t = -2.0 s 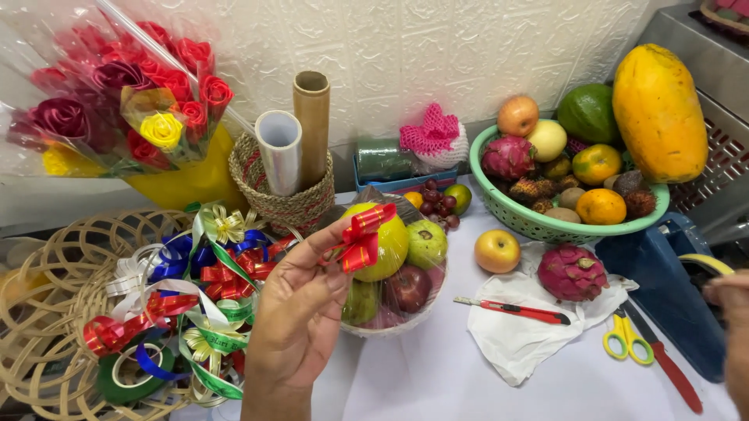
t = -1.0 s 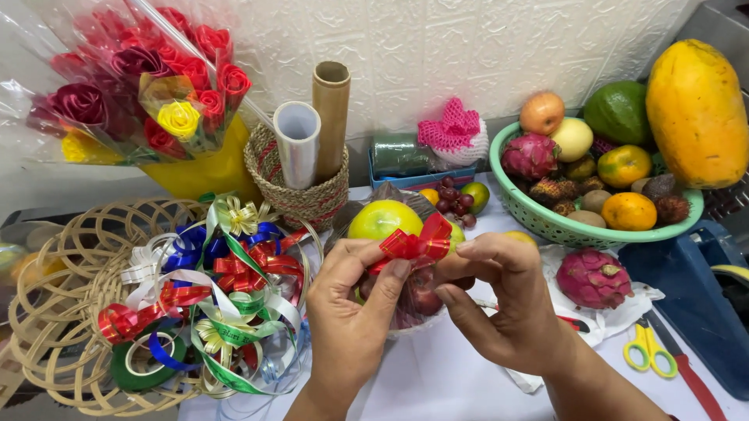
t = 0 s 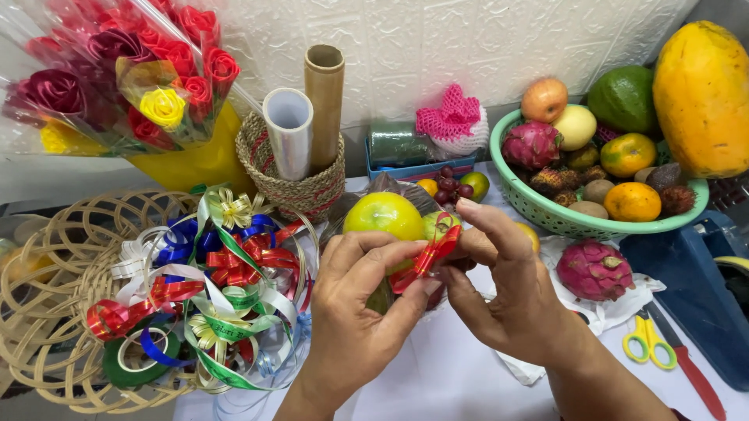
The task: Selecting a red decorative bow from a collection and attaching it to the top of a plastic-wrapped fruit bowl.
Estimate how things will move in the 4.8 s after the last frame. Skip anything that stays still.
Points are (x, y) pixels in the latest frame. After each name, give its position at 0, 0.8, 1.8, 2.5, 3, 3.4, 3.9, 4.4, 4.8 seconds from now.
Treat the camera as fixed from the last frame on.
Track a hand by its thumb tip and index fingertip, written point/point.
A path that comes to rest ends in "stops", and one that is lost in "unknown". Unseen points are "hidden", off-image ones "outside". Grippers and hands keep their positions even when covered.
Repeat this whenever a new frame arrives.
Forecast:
red ribbon bow with gold stripes: (427, 258) (431, 256) (392, 245) (396, 207) (397, 186) (382, 186) stops
left hand: (430, 279)/(423, 244) (414, 270)/(412, 248) (381, 266)/(371, 243) (371, 220)/(373, 204) (373, 193)/(374, 184) (363, 197)/(365, 188) (363, 199)/(367, 189) (361, 200)/(362, 193) (362, 199)/(361, 197)
right hand: (442, 276)/(463, 209) (444, 276)/(458, 193) (429, 274)/(405, 232) (410, 243)/(383, 209) (406, 212)/(385, 196) (395, 205)/(379, 193) (400, 215)/(379, 197) (420, 218)/(388, 203) (419, 215)/(382, 201)

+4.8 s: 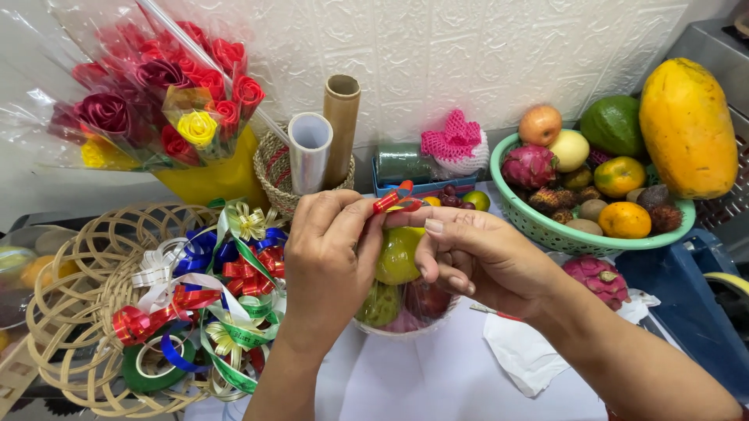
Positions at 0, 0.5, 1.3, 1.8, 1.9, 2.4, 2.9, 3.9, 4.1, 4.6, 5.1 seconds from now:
red ribbon bow with gold stripes: (396, 200) (395, 199) (395, 200) (394, 197) (395, 198) (399, 201) (397, 206) (398, 222) (398, 223) (400, 225) (393, 224)
left hand: (379, 210)/(377, 208) (377, 210)/(376, 206) (378, 211)/(377, 205) (380, 211)/(380, 205) (380, 212)/(379, 204) (380, 213)/(381, 202) (381, 220)/(387, 204) (395, 250)/(393, 219) (397, 253)/(395, 219) (398, 251)/(395, 227) (370, 243)/(357, 200)
right hand: (430, 224)/(395, 212) (426, 232)/(393, 212) (415, 265)/(403, 204) (428, 247)/(400, 219) (429, 239)/(395, 217) (425, 239)/(392, 217) (422, 245)/(394, 222) (439, 242)/(412, 219) (437, 244)/(404, 221) (437, 243)/(409, 227) (442, 239)/(419, 216)

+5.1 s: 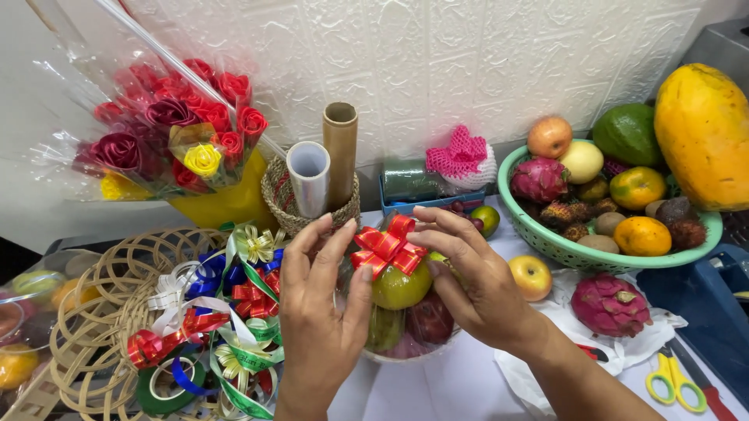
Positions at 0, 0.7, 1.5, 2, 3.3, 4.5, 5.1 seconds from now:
left hand: (363, 267)/(350, 224) (374, 268)/(371, 235) (369, 271)/(383, 240) (382, 276)/(390, 247) (358, 276)/(359, 236) (311, 292)/(344, 258) (306, 326)/(332, 275)
right hand: (438, 260)/(413, 238) (423, 271)/(408, 250) (429, 272)/(407, 236) (426, 272)/(397, 247) (446, 266)/(423, 221) (491, 235)/(429, 231) (493, 247)/(429, 237)

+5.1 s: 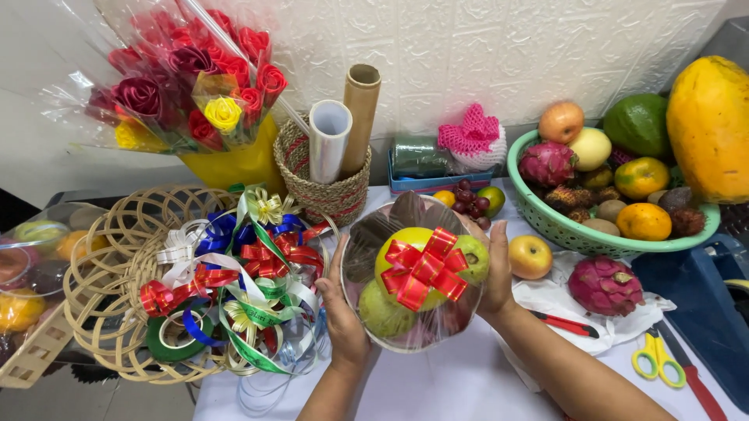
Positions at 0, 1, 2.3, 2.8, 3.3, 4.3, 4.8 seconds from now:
plastic-wrapped fruit bowl: (413, 275) (416, 284) (403, 278) (411, 265) (413, 261) (434, 288) (422, 288)
left hand: (317, 283)/(341, 239) (315, 299)/(345, 248) (308, 271)/(343, 247) (309, 254)/(357, 222) (316, 265)/(346, 227) (368, 353)/(349, 292) (341, 330)/(344, 277)
right hand: (501, 220)/(437, 209) (509, 235)/(445, 218) (505, 245)/(446, 218) (506, 227)/(445, 208) (484, 212)/(429, 196) (490, 205)/(439, 213) (491, 204)/(423, 217)

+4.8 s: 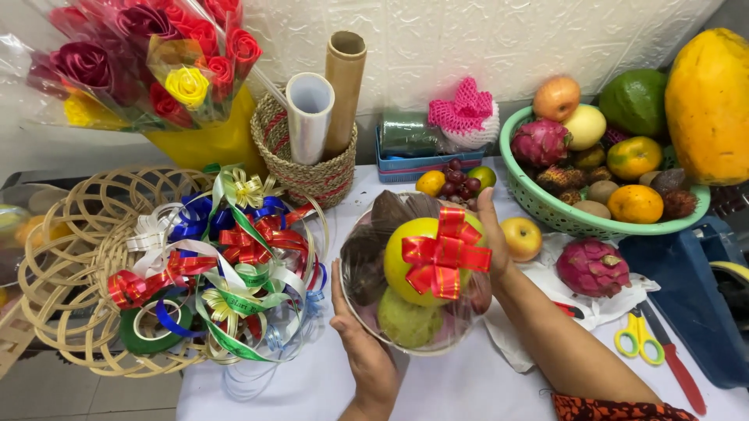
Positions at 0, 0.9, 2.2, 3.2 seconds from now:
plastic-wrapped fruit bowl: (415, 272) (402, 240) (402, 236) (414, 238)
left hand: (331, 320)/(334, 262) (306, 251)/(335, 213) (334, 246)/(347, 215) (353, 234)/(369, 183)
right hand: (487, 184)/(416, 198) (488, 179)/(425, 182) (494, 184)/(427, 176) (496, 215)/(442, 161)

